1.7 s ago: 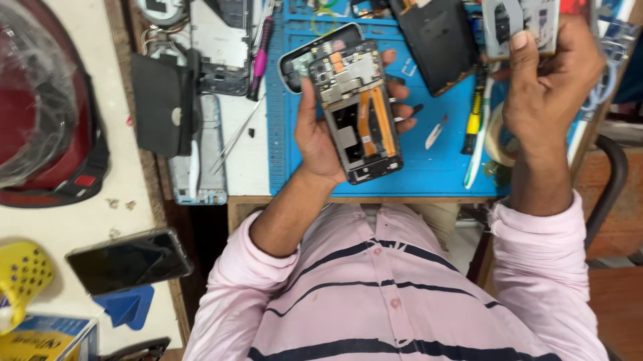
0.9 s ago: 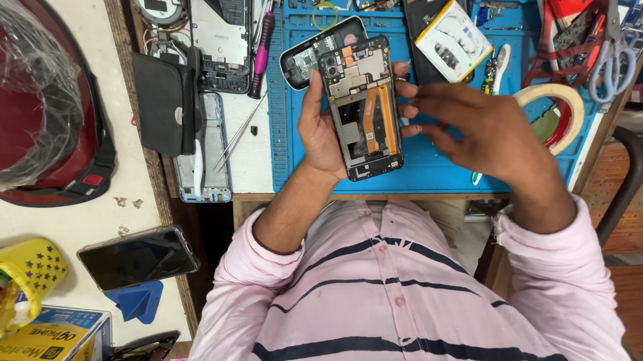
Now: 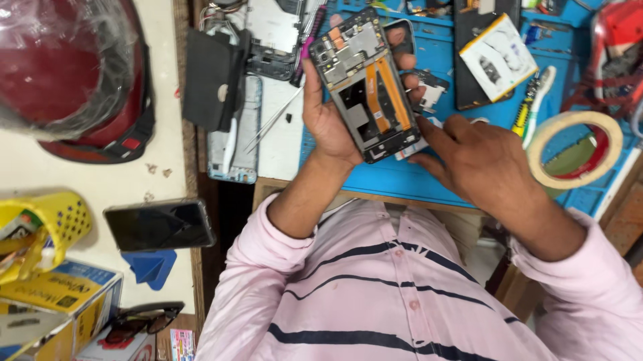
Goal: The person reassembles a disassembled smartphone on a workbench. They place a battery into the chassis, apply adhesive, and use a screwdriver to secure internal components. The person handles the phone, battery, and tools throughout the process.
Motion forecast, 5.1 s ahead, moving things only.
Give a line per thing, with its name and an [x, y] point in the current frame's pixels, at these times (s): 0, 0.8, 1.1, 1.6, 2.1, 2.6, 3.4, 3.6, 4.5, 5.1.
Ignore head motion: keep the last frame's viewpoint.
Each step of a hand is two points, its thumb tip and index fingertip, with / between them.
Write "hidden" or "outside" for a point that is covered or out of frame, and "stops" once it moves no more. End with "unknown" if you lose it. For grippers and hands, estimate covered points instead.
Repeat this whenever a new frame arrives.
open smartphone chassis: [366, 87] [379, 100] [384, 102] [383, 101] [381, 99] [380, 99] [376, 96] [377, 95] [387, 98] [387, 98]
white glue tube: [413, 146] [465, 135] [422, 138] [418, 139] [409, 140] [427, 132] [428, 159] [420, 158] [458, 118] [449, 118]
left hand: [303, 61]/[387, 36] [326, 79]/[373, 45] [335, 80]/[390, 52] [334, 84]/[390, 53] [332, 83]/[386, 47] [330, 82]/[375, 42] [324, 75]/[384, 39] [325, 75]/[396, 44] [335, 75]/[379, 35] [335, 76]/[378, 37]
right hand: [419, 161]/[427, 124] [457, 141]/[446, 112] [406, 132]/[407, 104] [405, 133]/[407, 104] [394, 133]/[395, 104] [414, 120]/[414, 95] [413, 148]/[413, 125] [405, 150]/[406, 126] [439, 106]/[443, 81] [429, 107]/[434, 84]

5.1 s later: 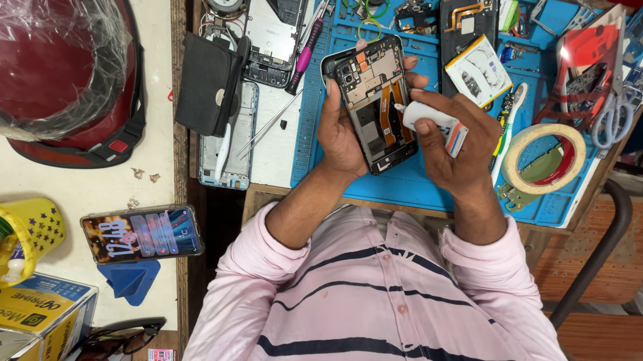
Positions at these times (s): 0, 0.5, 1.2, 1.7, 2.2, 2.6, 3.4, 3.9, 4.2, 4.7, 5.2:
open smartphone chassis: [376, 105] [377, 103] [375, 101] [376, 97] [403, 130] [396, 124] [381, 117] [380, 119] [381, 119] stops
white glue tube: [435, 125] [457, 127] [441, 150] [548, 122] [468, 119] [450, 114] [431, 96] [428, 98] [430, 99] [430, 98] [435, 100]
left hand: [326, 82]/[367, 46] [324, 80]/[382, 49] [323, 77]/[404, 58] [323, 71]/[407, 50] [350, 75]/[437, 82] [339, 76]/[430, 76] [321, 75]/[412, 63] [317, 76]/[410, 61] [317, 76]/[409, 64] [317, 77]/[410, 63] [326, 88]/[411, 66]
right hand: [416, 114]/[420, 92] [434, 118]/[435, 96] [421, 137]/[424, 119] [539, 134]/[520, 100] [500, 103]/[457, 123] [501, 117]/[477, 106] [480, 125]/[487, 115] [464, 123]/[476, 115] [466, 125]/[479, 115] stops

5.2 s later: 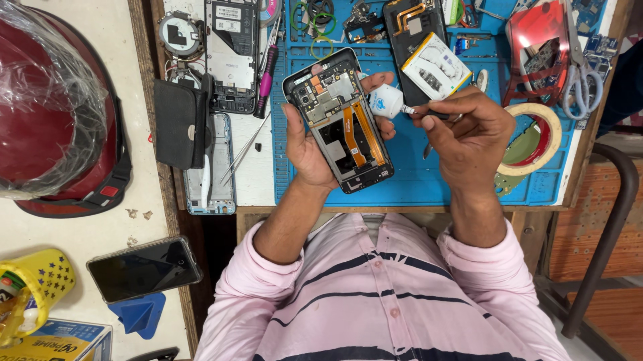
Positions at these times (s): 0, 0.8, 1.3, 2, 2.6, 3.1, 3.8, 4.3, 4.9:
open smartphone chassis: [344, 127] [352, 130] [358, 129] [361, 129] [369, 144] [328, 118] [334, 111] [336, 108] [342, 109]
white phone battery with yellow edges: [436, 67] [436, 67] [436, 67] [436, 67] [436, 67] [436, 67] [465, 49] [425, 98] [382, 125]
white glue tube: [386, 100] [396, 103] [403, 106] [405, 107] [417, 127] [398, 144] stops
black glue cap: [439, 115] [424, 112] [429, 115] [431, 119] [429, 138] [427, 152] [427, 152] [427, 152] hidden
left hand: [280, 107]/[360, 72] [296, 118]/[366, 72] [302, 110]/[374, 77] [300, 98]/[372, 72] [315, 105]/[401, 99] [259, 97]/[347, 71] [269, 88]/[358, 64] [276, 89]/[362, 64] [286, 87]/[361, 60]
right hand: [427, 114]/[438, 107] [418, 111]/[425, 112] [428, 114]/[440, 110] [435, 120]/[443, 118] [420, 139]/[436, 110] [420, 159]/[436, 136] [482, 66]/[482, 55] [435, 106]/[443, 89] [394, 127]/[395, 113]

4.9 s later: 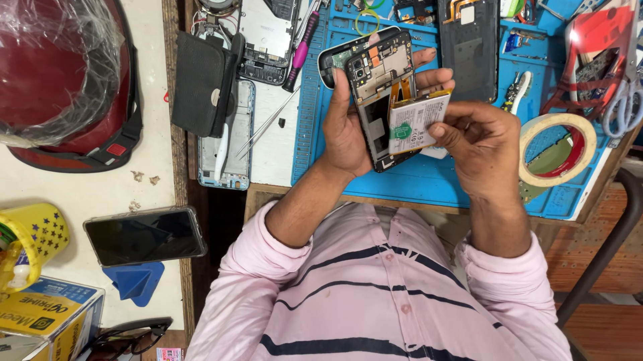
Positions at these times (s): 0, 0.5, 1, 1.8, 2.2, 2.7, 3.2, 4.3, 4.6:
open smartphone chassis: [385, 102] [389, 104] [392, 105] [387, 103] [394, 108] [401, 108] [396, 108] [399, 123] [400, 121]
white phone battery with yellow edges: [418, 123] [413, 124] [398, 125] [393, 119] [398, 126] [399, 130] [395, 133] [407, 147] [413, 141]
left hand: [330, 70]/[415, 53] [335, 76]/[424, 58] [338, 78]/[429, 61] [333, 73]/[425, 64] [339, 75]/[430, 67] [356, 86]/[431, 71] [351, 88]/[428, 69] [371, 130]/[425, 62] [363, 118]/[419, 57]
right hand: [430, 127]/[434, 113] [425, 130]/[428, 116] [414, 127]/[423, 109] [402, 135]/[422, 110] [404, 128]/[419, 101] [411, 126]/[412, 91] [411, 126]/[407, 94] [429, 135]/[413, 107] [426, 132]/[422, 103]

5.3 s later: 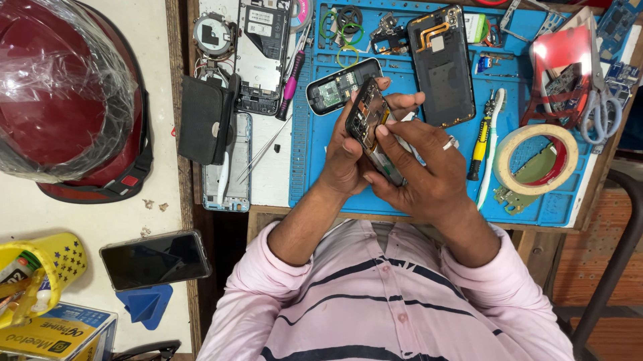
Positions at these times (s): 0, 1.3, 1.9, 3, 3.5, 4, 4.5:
open smartphone chassis: [375, 132] [374, 133] [371, 133] [346, 125] [352, 122] [347, 121] [361, 137]
white phone battery with yellow edges: [387, 153] [387, 157] [385, 142] [355, 137] [361, 135] [356, 135] [367, 155]
black phone back cover: [441, 66] [441, 66] [441, 66] [441, 66] [436, 65] [473, 68] [440, 100]
left hand: [345, 144]/[387, 82] [346, 147]/[385, 80] [326, 131]/[372, 80] [287, 105]/[353, 69] [294, 101]/[368, 71] [288, 104]/[365, 74] [300, 106]/[396, 93]
right hand: [362, 171]/[381, 131] [363, 168]/[376, 131] [358, 202]/[371, 148] [423, 130]/[470, 79] [430, 113]/[473, 61] [484, 112]/[507, 115] [464, 128]/[475, 101]

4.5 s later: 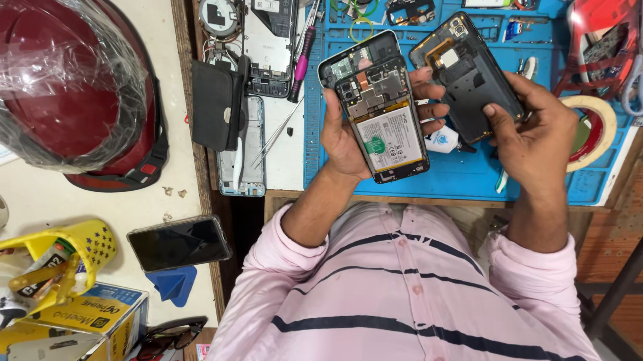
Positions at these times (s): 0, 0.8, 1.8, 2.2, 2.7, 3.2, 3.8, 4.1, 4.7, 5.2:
open smartphone chassis: [383, 121] [385, 116] [379, 114] [375, 118] [303, 140] [358, 174] [373, 160] [393, 163] [396, 166] [397, 167]
white phone battery with yellow edges: [390, 139] [393, 132] [386, 127] [382, 129] [316, 154] [361, 186] [374, 174] [393, 182] stops
black phone back cover: [466, 78] [475, 83] [471, 69] [499, 77] [542, 49] stops
black and silver motherboard cover plate: [419, 98] [419, 98] [419, 98] [419, 98] [419, 98] [422, 90] [489, 75] [409, 131] [403, 135] [402, 135]
left hand: [321, 91]/[421, 74] [328, 88]/[416, 70] [333, 91]/[390, 59] [321, 91]/[386, 63] [226, 127]/[305, 84] [320, 135]/[370, 124] [371, 149]/[376, 102] [397, 168]/[406, 101] [393, 145]/[408, 109] [395, 141]/[405, 104]
right hand: [490, 106]/[504, 77] [491, 106]/[506, 98] [490, 92]/[502, 94] [521, 101]/[535, 101] [584, 70]/[600, 55] [426, 114]/[443, 75] [504, 77]/[505, 57] [438, 126]/[434, 111] [422, 126]/[420, 110] [420, 131]/[425, 109]

